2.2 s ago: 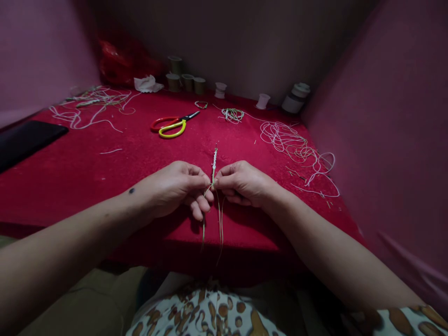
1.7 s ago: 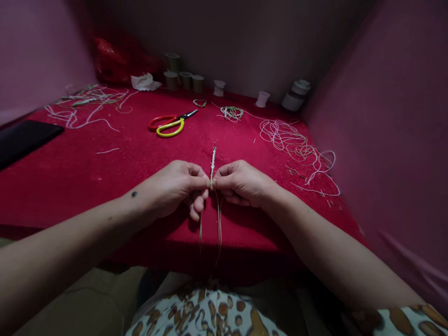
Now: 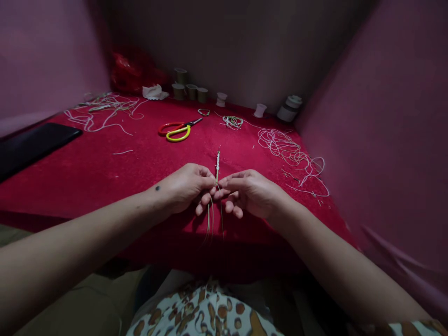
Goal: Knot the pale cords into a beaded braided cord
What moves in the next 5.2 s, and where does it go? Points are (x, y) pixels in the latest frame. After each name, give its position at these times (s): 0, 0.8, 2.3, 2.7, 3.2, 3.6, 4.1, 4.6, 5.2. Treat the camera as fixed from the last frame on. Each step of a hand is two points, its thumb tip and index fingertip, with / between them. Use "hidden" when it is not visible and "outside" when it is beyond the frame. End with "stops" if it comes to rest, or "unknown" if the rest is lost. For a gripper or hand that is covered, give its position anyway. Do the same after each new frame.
left hand: (219, 185)/(218, 189) (214, 185)/(213, 191) (218, 217)/(222, 223) (216, 188)/(214, 195) (218, 185)/(215, 187) (218, 185)/(216, 191) (221, 183)/(217, 185) stops
right hand: (222, 188)/(218, 187) (208, 185)/(223, 187) (214, 185)/(225, 189) (217, 185)/(226, 188) (216, 184)/(224, 188) (221, 188)/(223, 190) (218, 256)/(213, 260) (225, 191)/(223, 193) (220, 192)/(220, 192)

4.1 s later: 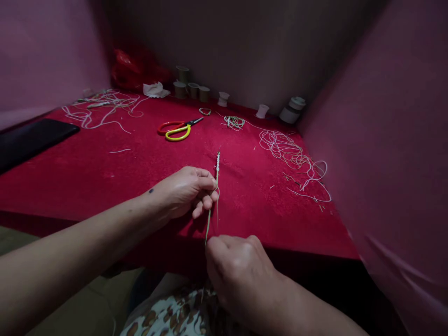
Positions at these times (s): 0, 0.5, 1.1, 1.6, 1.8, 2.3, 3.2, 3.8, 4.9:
left hand: (220, 186)/(216, 188) (220, 186)/(216, 189) (221, 186)/(216, 190) (221, 185)/(213, 191) (221, 186)/(213, 191) (220, 185)/(213, 190) (213, 190)/(211, 195) (207, 194)/(207, 197) (211, 191)/(203, 199)
right hand: (214, 262)/(209, 267) (224, 194)/(222, 197) (218, 196)/(218, 196) (241, 198)/(242, 204) (266, 196)/(264, 201) (216, 188)/(216, 191) (212, 189)/(221, 190) stops

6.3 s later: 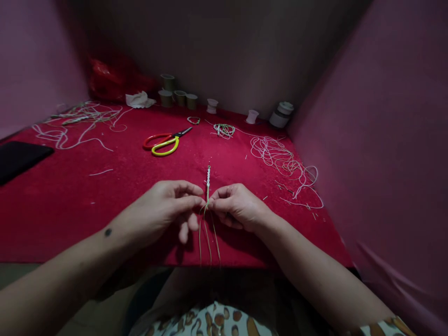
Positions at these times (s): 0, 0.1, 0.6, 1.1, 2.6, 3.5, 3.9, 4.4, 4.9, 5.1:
left hand: (206, 201)/(207, 204) (213, 203)/(210, 212) (211, 206)/(205, 214) (213, 206)/(205, 207) (207, 207)/(203, 213) (204, 219)/(201, 225) (204, 238)/(210, 244) (206, 205)/(207, 209) (209, 207)/(202, 212) (211, 204)/(204, 211)
right hand: (207, 206)/(213, 209) (209, 207)/(213, 209) (214, 210)/(214, 214) (211, 242)/(211, 252) (204, 209)/(212, 211) (206, 209)/(211, 210) (205, 210)/(214, 212) (206, 208)/(211, 212) (207, 208)/(213, 209) (209, 208)/(215, 208)

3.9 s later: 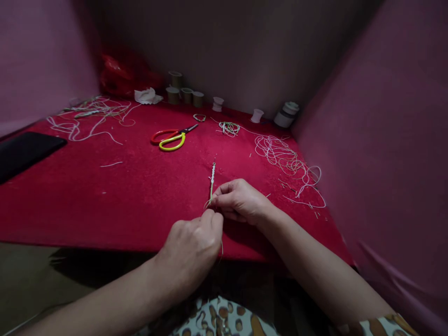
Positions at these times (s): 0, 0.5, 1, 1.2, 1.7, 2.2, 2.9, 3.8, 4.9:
left hand: (209, 231)/(214, 237) (211, 199)/(212, 203) (215, 201)/(208, 205) (216, 198)/(209, 204) (216, 200)/(212, 208) (215, 198)/(210, 201) (212, 198)/(207, 206) (204, 204)/(202, 207) (220, 247)/(214, 260)
right hand: (210, 204)/(219, 206) (211, 202)/(216, 206) (212, 202)/(218, 203) (214, 203)/(220, 202) (218, 223)/(219, 231) (223, 266)/(226, 275) (209, 200)/(219, 203) (207, 203)/(216, 204) (208, 205)/(215, 206)

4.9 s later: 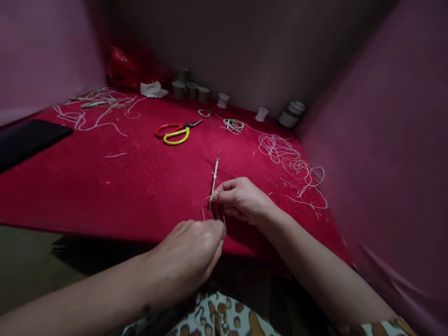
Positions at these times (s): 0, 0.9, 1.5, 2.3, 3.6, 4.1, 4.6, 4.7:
left hand: (221, 241)/(214, 253) (214, 202)/(211, 201) (218, 199)/(214, 204) (217, 200)/(214, 202) (215, 232)/(214, 233) (215, 216)/(212, 224) (216, 199)/(211, 206) (216, 199)/(209, 206)
right hand: (211, 200)/(217, 201) (211, 200)/(217, 202) (216, 230)/(216, 240) (214, 202)/(211, 205) (211, 199)/(214, 200) (213, 200)/(219, 202) (209, 198)/(219, 202) (209, 199)/(220, 202)

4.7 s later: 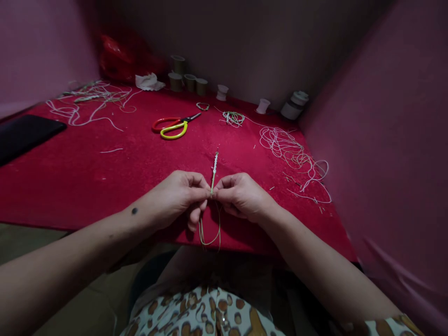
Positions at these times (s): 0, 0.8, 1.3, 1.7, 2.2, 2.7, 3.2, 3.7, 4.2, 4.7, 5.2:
left hand: (214, 194)/(208, 201) (215, 193)/(211, 200) (217, 191)/(214, 196) (217, 192)/(212, 198) (219, 192)/(213, 198) (215, 193)/(211, 201) (209, 198)/(208, 200) (211, 194)/(205, 203) (216, 217)/(215, 223) (210, 191)/(213, 195) (215, 195)/(210, 199)
right hand: (207, 194)/(219, 197) (210, 255)/(217, 269) (218, 201)/(216, 198) (260, 222)/(265, 234) (220, 198)/(215, 192) (211, 197)/(224, 200) (212, 197)/(220, 200) stops

